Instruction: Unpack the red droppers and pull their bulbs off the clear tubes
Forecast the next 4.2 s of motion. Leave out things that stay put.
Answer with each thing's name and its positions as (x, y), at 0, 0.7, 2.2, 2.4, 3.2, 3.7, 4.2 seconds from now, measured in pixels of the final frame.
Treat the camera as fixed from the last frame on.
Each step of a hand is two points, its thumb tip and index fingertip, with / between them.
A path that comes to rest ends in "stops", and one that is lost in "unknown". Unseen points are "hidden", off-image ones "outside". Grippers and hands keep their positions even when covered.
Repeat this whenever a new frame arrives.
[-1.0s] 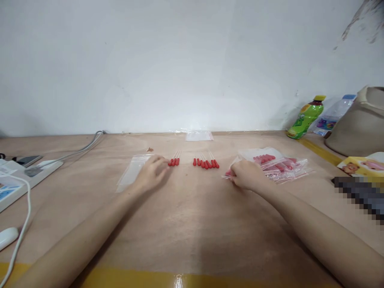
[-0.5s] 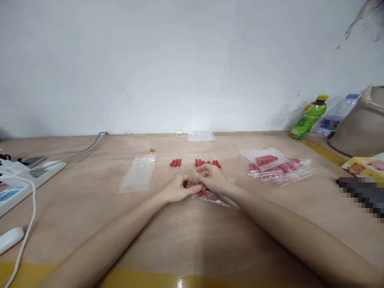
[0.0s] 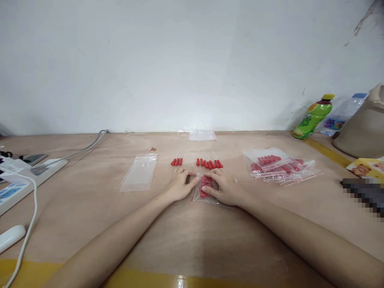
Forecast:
bunch of red-bulb droppers: (207, 186) (205, 189) (207, 195) (206, 193) (207, 193) (206, 192) (201, 190)
left hand: (198, 179)/(196, 176) (200, 189)/(193, 177) (196, 189)/(197, 181) (194, 186)/(195, 177) (195, 185)/(198, 186) (195, 185)/(197, 188) (187, 184)/(189, 187)
right hand: (204, 189)/(203, 178) (200, 190)/(197, 178) (199, 182)/(197, 186) (200, 181)/(198, 186) (200, 181)/(199, 184) (200, 179)/(199, 184) (203, 180)/(198, 180)

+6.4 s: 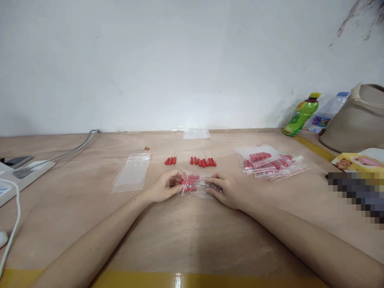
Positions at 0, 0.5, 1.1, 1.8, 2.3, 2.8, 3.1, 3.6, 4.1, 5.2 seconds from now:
red-bulb dropper: (189, 183) (185, 184) (160, 151) (166, 159) stops
bunch of red-bulb droppers: (196, 183) (196, 184) (196, 183) (196, 183) (196, 183) (196, 184) (195, 185) (191, 185) (187, 186) (159, 153)
left hand: (186, 187)/(185, 183) (186, 187)/(181, 182) (162, 154)/(157, 152) (174, 163)/(166, 157) (173, 164)/(165, 158) (191, 192)/(197, 177) (188, 186)/(195, 182) (188, 188)/(194, 183) (187, 188)/(192, 185) (163, 155)/(161, 151)

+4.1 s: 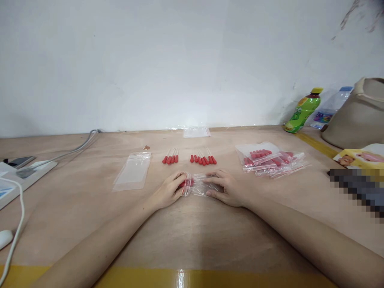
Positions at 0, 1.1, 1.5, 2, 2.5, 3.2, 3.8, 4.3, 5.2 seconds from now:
clear zip bag: (201, 185) (199, 184) (198, 184) (199, 184) (198, 186) (198, 190) (167, 185) (129, 175) (126, 177)
clear zip bag: (259, 154) (259, 154) (259, 154) (259, 154) (259, 154) (259, 154) (257, 153) (257, 154) (188, 192)
bunch of red-bulb droppers: (187, 184) (159, 151) (159, 151) (171, 154) (172, 157) stops
bunch of red-bulb droppers: (260, 154) (260, 154) (260, 154) (260, 154) (260, 154) (260, 154) hidden hidden (193, 187)
left hand: (187, 186)/(192, 183) (163, 153)/(161, 150) (163, 153)/(160, 150) (175, 155)/(172, 153) (173, 160)/(174, 158) (181, 199)/(182, 172) (154, 166)/(153, 151) (135, 154)/(135, 151) (193, 185)/(198, 174)
right hand: (209, 193)/(202, 182) (209, 193)/(203, 181) (209, 193)/(203, 182) (209, 193)/(203, 181) (209, 195)/(202, 182) (213, 203)/(203, 183) (246, 157)/(250, 155) (256, 148)/(257, 149) (205, 176)/(206, 182)

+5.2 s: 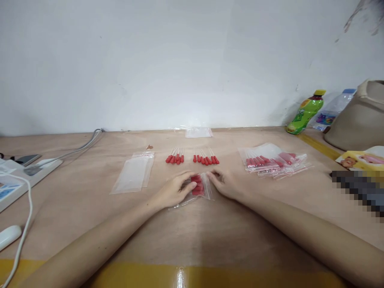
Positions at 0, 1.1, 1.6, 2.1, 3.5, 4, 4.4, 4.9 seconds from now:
left hand: (197, 185)/(201, 174) (201, 180)/(206, 180) (202, 181)/(203, 181) (201, 179)/(200, 182) (200, 184)/(202, 185) unknown
right hand: (208, 176)/(209, 181) (199, 183)/(207, 190) (203, 182)/(208, 190) (208, 183)/(209, 188) unknown

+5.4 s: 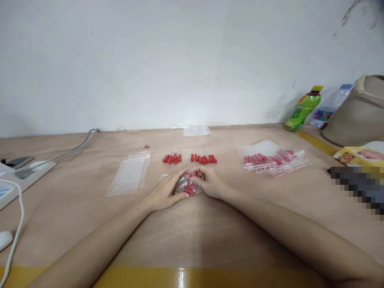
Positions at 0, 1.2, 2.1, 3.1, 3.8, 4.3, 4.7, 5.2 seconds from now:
red-bulb dropper: (191, 178) (180, 156) (184, 156) stops
bunch of red-bulb droppers: (188, 188) (186, 188) (185, 187) (199, 175) (197, 148) (191, 156) stops
right hand: (192, 178)/(190, 176) (180, 157)/(176, 156) (190, 196)/(189, 191) (198, 169)/(199, 170) (197, 150)/(193, 148) (192, 157)/(189, 152) (202, 191)/(196, 181) (202, 194)/(196, 185)

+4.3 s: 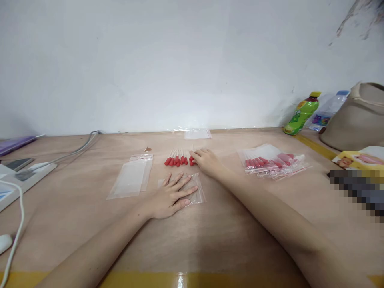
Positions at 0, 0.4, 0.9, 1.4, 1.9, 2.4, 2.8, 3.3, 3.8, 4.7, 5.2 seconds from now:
clear zip bag: (183, 190) (182, 190) (182, 193) (152, 169) (126, 178) (126, 181) stops
clear zip bag of red droppers: (256, 162) (256, 162) (256, 162) (256, 162) (256, 163) (255, 164) (254, 166) (213, 192) (207, 187) stops
left hand: (189, 202)/(198, 187) (188, 202)/(197, 186) (182, 180)/(181, 177) (147, 164)/(141, 163) (125, 169)/(121, 166) (179, 181)/(179, 178) (183, 183)/(184, 181) (185, 185)/(188, 180) (193, 183)/(188, 183) (189, 180)/(187, 178) (189, 183)/(186, 177)
right hand: (194, 160)/(191, 155) (205, 194)/(198, 184) (205, 197)/(199, 188) (255, 173)/(249, 161) (253, 167)/(253, 165) (251, 168)/(247, 169) (250, 176)/(248, 176) (194, 182)/(195, 185) (198, 184)/(197, 174) (193, 177)/(191, 180) (193, 182)/(188, 183)

